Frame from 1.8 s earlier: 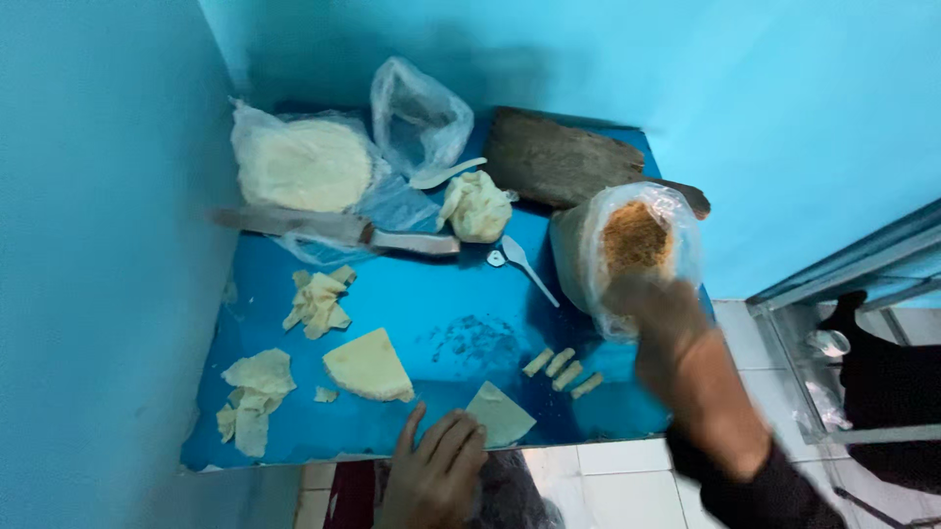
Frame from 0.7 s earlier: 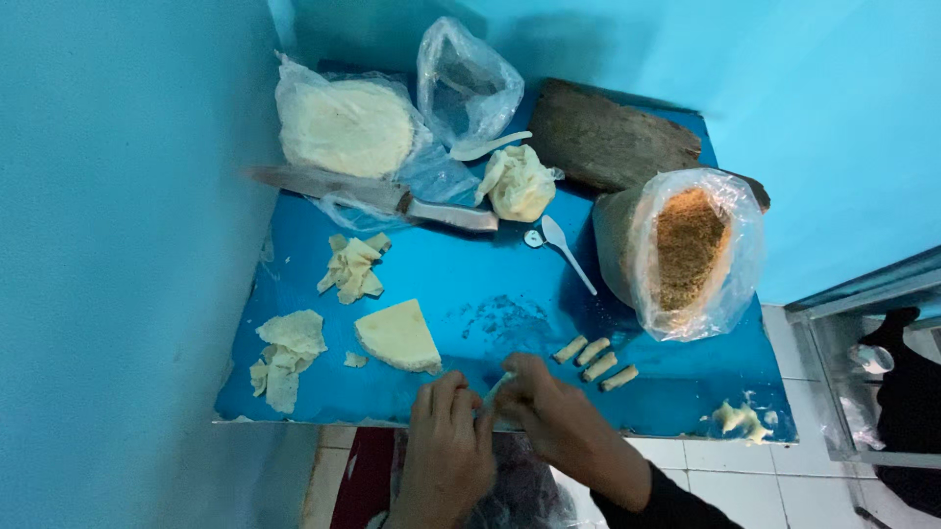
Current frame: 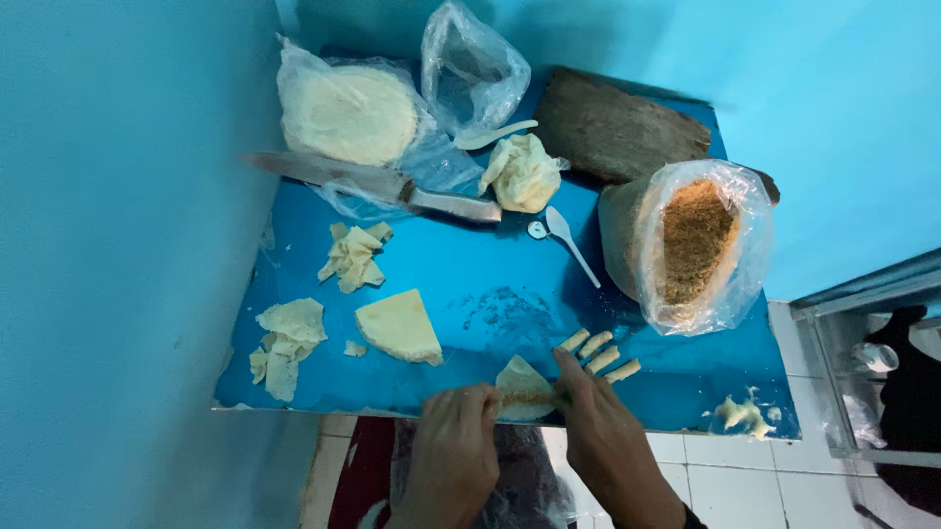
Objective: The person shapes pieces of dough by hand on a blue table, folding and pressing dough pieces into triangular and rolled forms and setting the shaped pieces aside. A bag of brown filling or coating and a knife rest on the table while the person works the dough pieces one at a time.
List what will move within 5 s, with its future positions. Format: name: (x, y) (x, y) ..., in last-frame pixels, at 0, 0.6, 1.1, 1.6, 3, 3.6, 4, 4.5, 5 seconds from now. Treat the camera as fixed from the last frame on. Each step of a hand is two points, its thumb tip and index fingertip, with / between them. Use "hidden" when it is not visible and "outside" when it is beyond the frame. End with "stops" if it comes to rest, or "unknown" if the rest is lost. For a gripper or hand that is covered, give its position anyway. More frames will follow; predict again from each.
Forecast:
thin dough wrapper for a small roll: (523, 391) (521, 385) (519, 385) (518, 381) (520, 370) (518, 381) (511, 369) (590, 336) (602, 338)
left hand: (494, 412)/(494, 399) (510, 427)/(511, 410) (505, 401)/(502, 395) (505, 411)/(504, 409) (500, 386)/(506, 376) (497, 410)/(506, 384) (526, 417)/(497, 350) (407, 350)/(381, 310) (367, 332)/(356, 290)
right hand: (570, 410)/(562, 354) (557, 419)/(548, 357) (536, 436)/(527, 356) (536, 430)/(526, 353) (536, 391)/(535, 342) (547, 400)/(539, 354) (547, 416)/(531, 358) (602, 348)/(614, 296) (415, 327)/(426, 265)

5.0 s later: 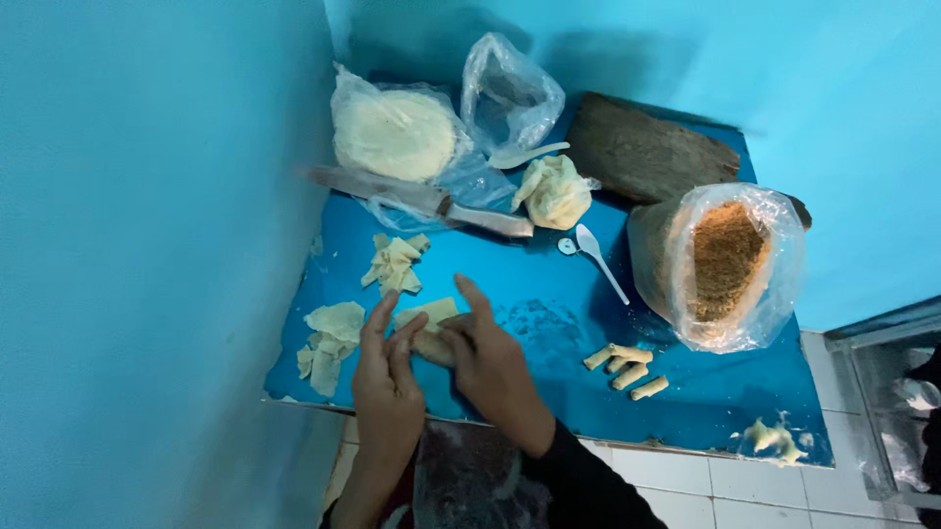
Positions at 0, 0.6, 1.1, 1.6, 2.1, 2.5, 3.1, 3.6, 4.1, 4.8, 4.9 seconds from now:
thin dough wrapper for a small roll: (429, 338) (440, 333) (448, 336) (560, 329) (555, 399) (552, 404) stops
left hand: (403, 339)/(395, 299) (431, 339)/(416, 302) (429, 337)/(427, 318) (418, 363)/(432, 332) (527, 439)/(538, 416) (523, 444)/(542, 421) (514, 443)/(538, 419) (520, 442)/(519, 420) (516, 419)/(506, 411) (516, 415)/(508, 413) (521, 416)/(514, 416)
right hand: (448, 337)/(461, 278) (449, 319)/(464, 264) (456, 316)/(478, 249) (589, 354)/(603, 301) (609, 403)/(564, 360) (572, 403)/(548, 357) (681, 378)/(651, 356) (709, 285)/(717, 226) (673, 317)/(673, 304) (580, 423)/(566, 373) (592, 422)/(580, 373)

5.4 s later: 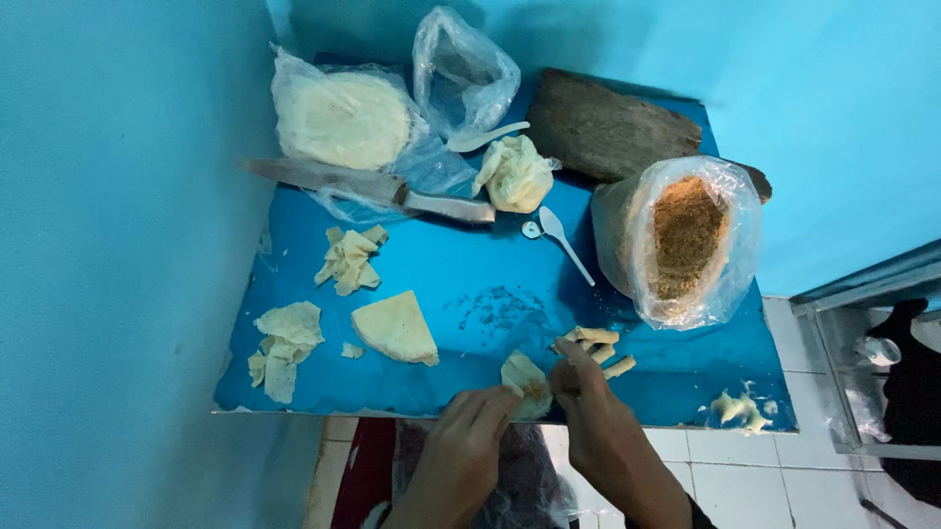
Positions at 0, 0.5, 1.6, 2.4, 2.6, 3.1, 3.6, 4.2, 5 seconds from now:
thin dough wrapper for a small roll: (526, 386) (520, 376) (520, 370) (517, 373) (515, 355) (591, 347) (607, 347) stops
thin dough wrapper for a small roll: hidden hidden hidden hidden hidden (385, 318) (421, 316) (531, 380) (507, 391)
left hand: (500, 421)/(510, 399) (500, 413)/(511, 395) (507, 384)/(507, 371) (505, 420)/(503, 377) (524, 395)/(502, 333) (408, 333)/(396, 325) (399, 312)/(402, 299) (495, 391)/(495, 371) (501, 436)/(490, 406)
right hand: (565, 403)/(567, 344) (541, 423)/(529, 362) (530, 377)/(524, 322) (549, 409)/(533, 359) (550, 407)/(530, 347) (618, 369)/(615, 326) (437, 332)/(458, 280) (553, 414)/(563, 359) (613, 407)/(571, 378)

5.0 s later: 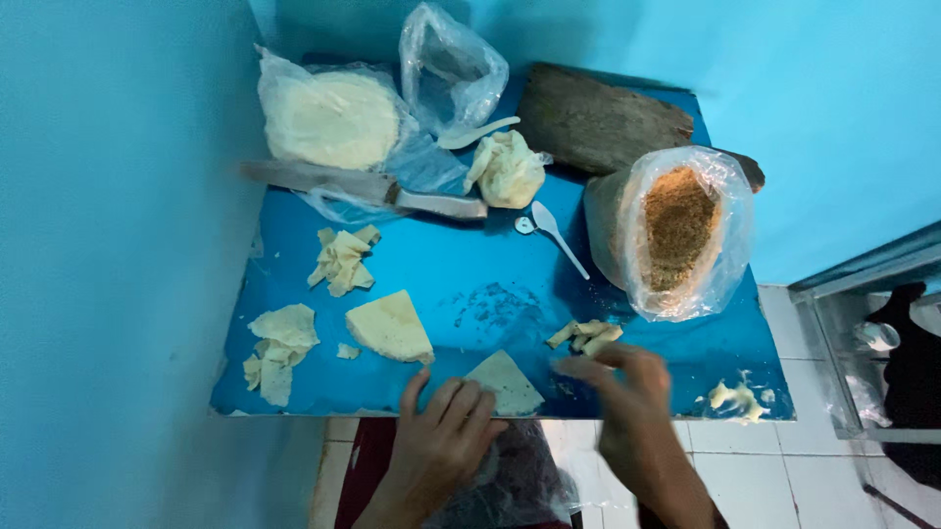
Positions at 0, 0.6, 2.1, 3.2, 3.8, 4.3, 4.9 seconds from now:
thin dough wrapper for a small roll: (504, 385) (516, 391) (520, 365) (502, 378) (513, 375) (509, 372) (504, 368)
left hand: (500, 430)/(488, 400) (501, 429)/(501, 412) (495, 402)/(510, 384) (475, 407)/(476, 399) (482, 415)/(493, 389) (493, 403)/(499, 389) (490, 398)/(494, 386)
right hand: (610, 398)/(568, 370) (549, 393)/(526, 354) (647, 245)/(671, 182) (539, 395)/(510, 351) (552, 388)/(544, 335) (541, 415)/(523, 346) (527, 397)/(520, 351)

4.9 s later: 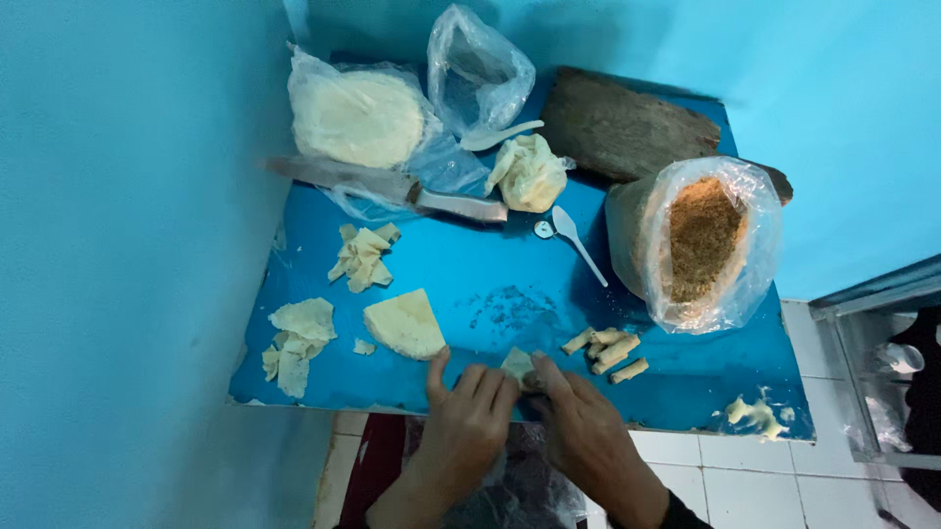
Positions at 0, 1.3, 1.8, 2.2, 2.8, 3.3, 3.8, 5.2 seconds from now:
thin dough wrapper for a small roll: (519, 372) (515, 373) (611, 370) (628, 385) (626, 394) (643, 390) hidden (638, 401)
thin dough wrapper for a small roll: hidden hidden hidden (406, 323) (412, 324) (410, 324) (411, 320) (532, 459)
left hand: (504, 400)/(508, 389) (513, 421)/(503, 369) (399, 340)/(377, 311) (403, 336)/(395, 330) (403, 329)/(398, 304) (396, 329)/(382, 297) (398, 312)/(390, 288) (428, 337)/(397, 291)
right hand: (540, 402)/(536, 356) (532, 419)/(527, 365) (608, 377)/(626, 330) (661, 371)/(695, 327) (644, 405)/(695, 359) (659, 394)/(673, 352) (590, 387)/(593, 365) (556, 456)/(536, 431)

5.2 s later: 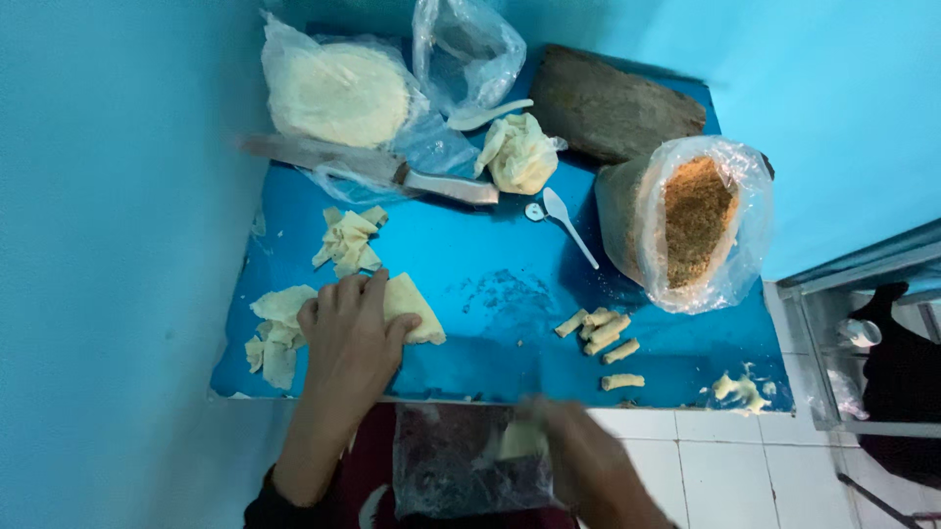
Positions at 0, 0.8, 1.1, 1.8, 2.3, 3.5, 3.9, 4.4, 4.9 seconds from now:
thin dough wrapper for a small roll: (522, 438) (505, 404) (496, 358) (518, 357) (517, 339) (521, 350) (517, 353) (510, 358) (510, 358)
thin triangular dough sheet: hidden hidden hidden (493, 365) (408, 311) (398, 313) stops
left hand: (415, 321)/(381, 274) (444, 342)/(451, 314) (478, 363)/(480, 352) (474, 359)/(486, 348) (392, 325)/(392, 290) (501, 403)/(502, 371) (494, 406)/(497, 372) (481, 407)/(484, 377) (482, 409)/(486, 379)
right hand: (545, 434)/(526, 410) (517, 406)/(532, 344) (517, 352)/(539, 290) (543, 348)/(560, 310) (523, 360)/(526, 327) (552, 347)/(528, 315) (544, 338)/(515, 312) (704, 295)/(664, 265) (661, 245)/(662, 210)

